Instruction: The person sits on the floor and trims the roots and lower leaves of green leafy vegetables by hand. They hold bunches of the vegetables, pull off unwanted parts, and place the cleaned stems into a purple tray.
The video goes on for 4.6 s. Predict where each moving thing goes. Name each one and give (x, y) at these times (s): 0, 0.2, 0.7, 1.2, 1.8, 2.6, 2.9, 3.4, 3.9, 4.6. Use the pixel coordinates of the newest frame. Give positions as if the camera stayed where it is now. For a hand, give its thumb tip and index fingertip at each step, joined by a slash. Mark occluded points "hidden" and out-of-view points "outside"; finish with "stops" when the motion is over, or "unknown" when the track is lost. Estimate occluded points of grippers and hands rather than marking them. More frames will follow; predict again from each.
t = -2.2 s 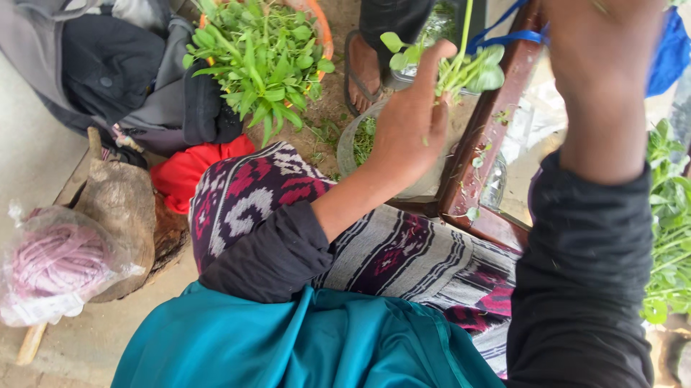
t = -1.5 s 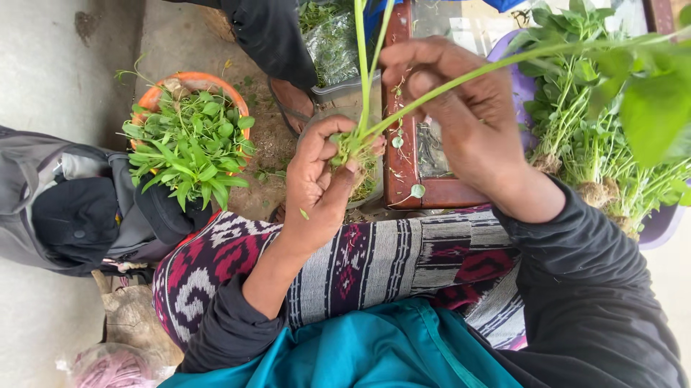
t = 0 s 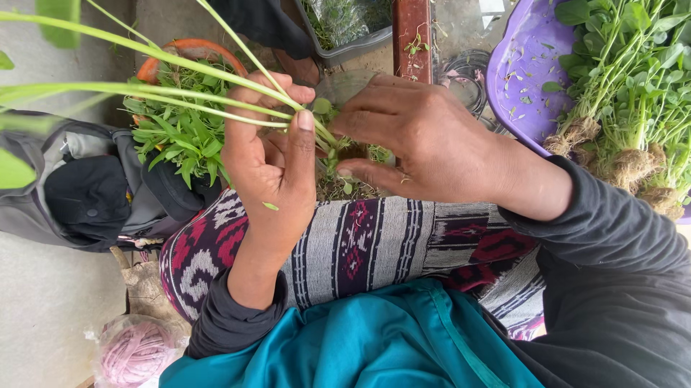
leafy green plant with root ball: (221, 92) (234, 85) (226, 80) (220, 92) (215, 98) (226, 85) (230, 88) (235, 85) (237, 84) (228, 88)
left hand: (304, 112)/(285, 90) (311, 117)/(290, 92) (303, 110)/(271, 85) (332, 137)/(277, 86) (342, 136)/(282, 77) (345, 145)/(295, 77) (344, 146)/(301, 82) (328, 126)/(292, 74) (334, 136)/(298, 88) (313, 119)/(269, 85)
right hand: (350, 168)/(337, 131) (355, 162)/(341, 144) (343, 150)/(345, 139) (342, 136)/(341, 121) (376, 83)/(370, 77) (356, 128)/(350, 110) (368, 97)/(366, 86) (360, 149)/(346, 126) (359, 138)/(358, 129) (351, 146)/(343, 129)

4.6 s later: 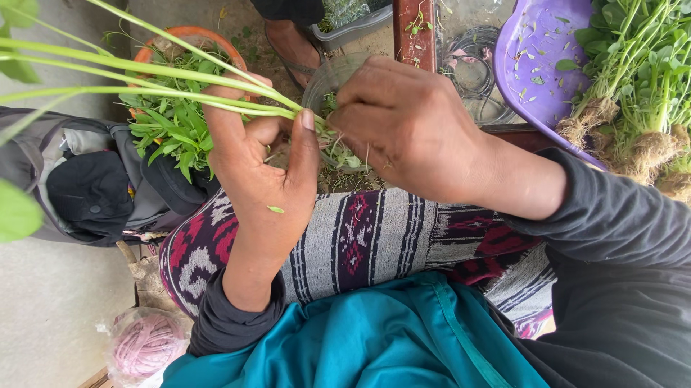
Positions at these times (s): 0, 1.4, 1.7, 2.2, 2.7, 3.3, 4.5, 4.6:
leafy green plant with root ball: (211, 86) (210, 84) (209, 84) (199, 99) (208, 95) (211, 101) (226, 97) (226, 96)
left hand: (305, 114)/(255, 80) (289, 109)/(245, 81) (284, 121)/(238, 72) (273, 123)/(274, 118) (307, 120)/(303, 120) (299, 113)/(294, 116) (332, 132)/(291, 101) (329, 132)/(289, 100)
right hand: (347, 142)/(336, 124) (339, 164)/(321, 140) (360, 154)/(330, 122) (344, 154)/(339, 153) (338, 147)/(344, 121) (365, 135)/(338, 127) (356, 118)/(346, 112) (353, 120)/(346, 114)

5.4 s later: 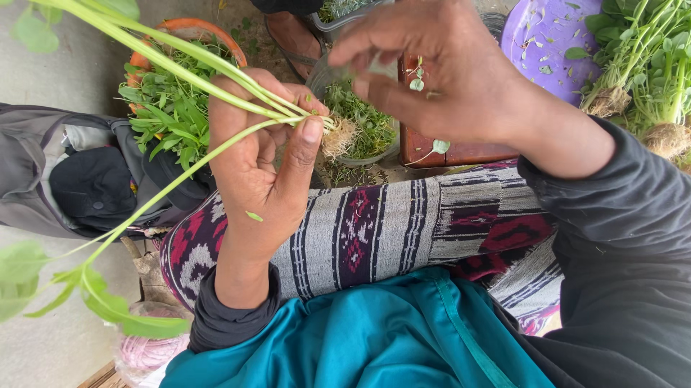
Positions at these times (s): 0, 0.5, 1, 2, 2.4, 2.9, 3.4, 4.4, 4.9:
leafy green plant with root ball: (211, 86) (209, 84) (240, 76) (210, 89) (195, 102) (227, 99) (234, 99) (99, 117) (254, 112)
left hand: (315, 122)/(281, 97) (316, 123)/(285, 103) (335, 130)/(311, 111) (257, 158)/(268, 147) (248, 173)/(263, 175) (275, 173)/(290, 175) (277, 164)/(290, 160) (179, 142)/(227, 130) (271, 192)/(328, 216)
right hand: (370, 89)/(342, 67) (345, 124)/(339, 106) (359, 97)/(366, 95) (384, 12)/(394, 14) (335, 178)/(299, 151) (345, 147)/(326, 138) (337, 159)/(330, 148) (316, 166)/(305, 135) (334, 135)/(306, 89)

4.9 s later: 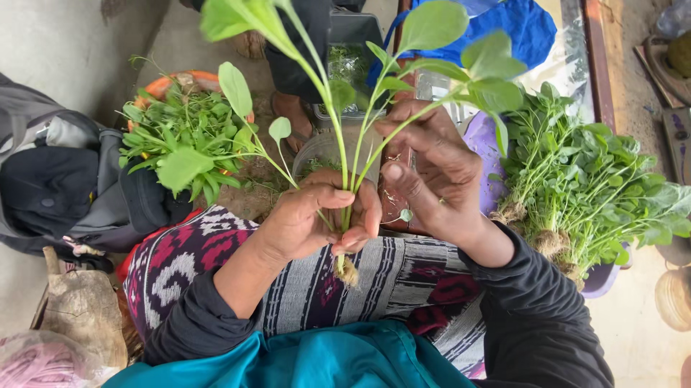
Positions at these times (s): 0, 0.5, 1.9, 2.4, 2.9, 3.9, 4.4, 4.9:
leafy green plant with root ball: (348, 140) (362, 144) (364, 134) (364, 133) (341, 125) (344, 146) (373, 131) (409, 56)
left hand: (342, 195)/(368, 226) (361, 201)/(377, 229) (359, 185)/(364, 162) (353, 177)/(353, 161) (342, 148)/(351, 139) (347, 167)/(368, 158) (368, 173)/(372, 163) (401, 92)/(394, 97)
right hand: (390, 170)/(386, 137) (383, 175)/(383, 167) (371, 168)/(377, 143) (364, 152)/(366, 143) (448, 116)/(453, 118) (357, 192)/(350, 169) (368, 183)/(365, 167) (397, 94)/(396, 89)

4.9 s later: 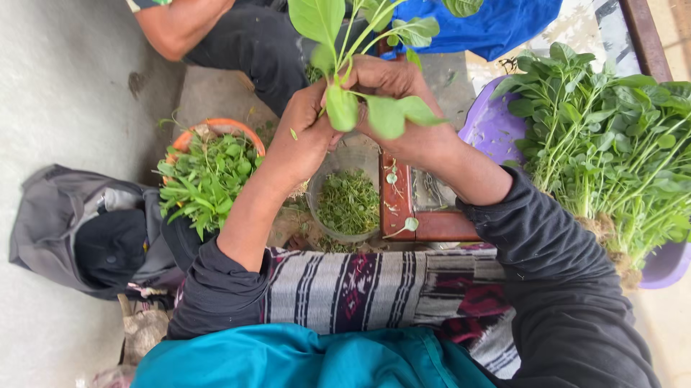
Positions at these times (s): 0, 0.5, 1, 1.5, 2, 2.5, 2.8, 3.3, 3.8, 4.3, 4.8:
leafy green plant with root ball: (345, 65) (302, 53) (231, 50) (227, 43) (210, 48) (203, 61) (201, 60) (186, 70) (162, 88) (158, 80) (128, 79)
left hand: (353, 100)/(351, 105) (326, 60)/(334, 67) (222, 25)/(248, 25) (208, 6)/(238, 6) (217, 16)/(237, 19) (227, 39)/(243, 39) (243, 46)/(261, 55) (191, 48)/(211, 33) (162, 58)/(180, 42) (145, 56)/(171, 62) (72, 55)/(73, 20)
right hand: (337, 107)/(335, 104) outside/(388, 18) (361, 96)/(363, 79) (355, 83)/(391, 79) (370, 92)/(384, 49) (347, 124)/(347, 110) (372, 104)/(366, 87) (382, 83)/(379, 63) (359, 144)/(356, 127) (388, 97)/(386, 91) (345, 169)/(316, 108)

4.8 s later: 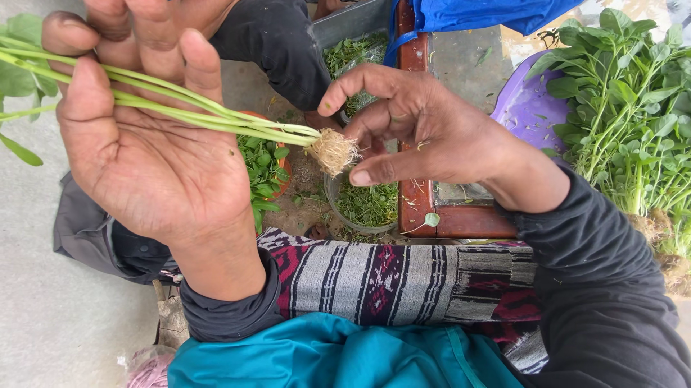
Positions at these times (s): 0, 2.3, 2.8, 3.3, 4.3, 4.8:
leafy green plant with root ball: (146, 92) hidden (459, 15) stops
thicker bunch of leafy greens: hidden hidden hidden hidden (362, 46) (203, 116)
left hand: (83, 77)/(81, 43) (367, 149)/(372, 111) (355, 154)/(354, 116) (356, 150)/(358, 116) (369, 141)/(381, 121) (312, 133)/(311, 121)

